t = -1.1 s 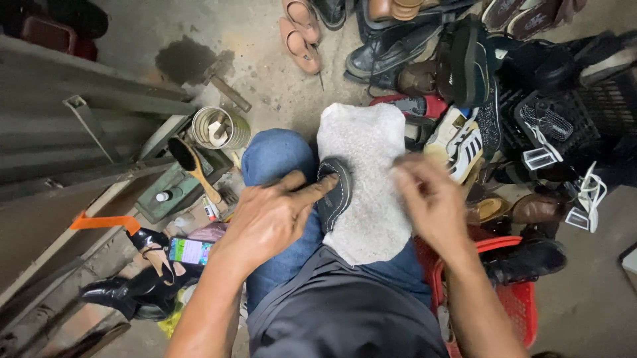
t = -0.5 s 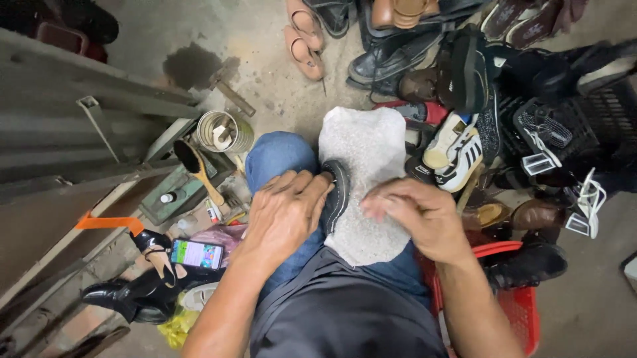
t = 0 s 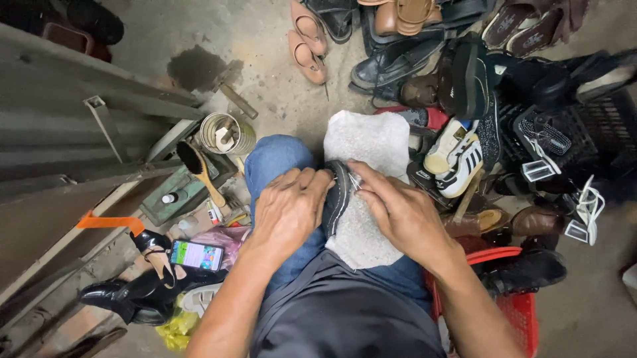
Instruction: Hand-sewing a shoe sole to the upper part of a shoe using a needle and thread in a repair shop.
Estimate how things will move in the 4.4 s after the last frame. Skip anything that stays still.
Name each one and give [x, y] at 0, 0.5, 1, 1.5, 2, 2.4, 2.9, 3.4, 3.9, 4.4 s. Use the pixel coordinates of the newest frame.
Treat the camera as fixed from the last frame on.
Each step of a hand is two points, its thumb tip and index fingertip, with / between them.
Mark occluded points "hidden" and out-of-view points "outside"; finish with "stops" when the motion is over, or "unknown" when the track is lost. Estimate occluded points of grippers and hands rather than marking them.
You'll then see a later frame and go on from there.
small black shoe with white stitching: [336, 197] [317, 200] [317, 200] [326, 198] [331, 197] [332, 194] [332, 196] [333, 198] stops
white sewing thread: [354, 181] [285, 189] [298, 193] [324, 190] [329, 184] [275, 193] [287, 203] [282, 195] hidden hidden
dark-handled stitching awl: hidden [238, 206] [266, 211] [299, 213] [308, 198] [266, 214] [225, 228] hidden hidden hidden
left hand: [328, 185]/[323, 191] [272, 202]/[245, 216] [291, 199]/[290, 205] [316, 203]/[316, 214] [319, 197]/[320, 193] [186, 256]/[184, 261] [237, 223]/[235, 210] [237, 224]/[243, 218] [307, 215]/[298, 179] [318, 203]/[324, 191]
right hand: [362, 196]/[349, 167] [345, 207]/[340, 177] [360, 217]/[362, 206] [334, 206]/[338, 178] [337, 203]/[342, 181] [337, 200]/[343, 177] [339, 200]/[346, 176] [340, 201]/[348, 182] [405, 175]/[414, 164] [371, 194]/[367, 211]

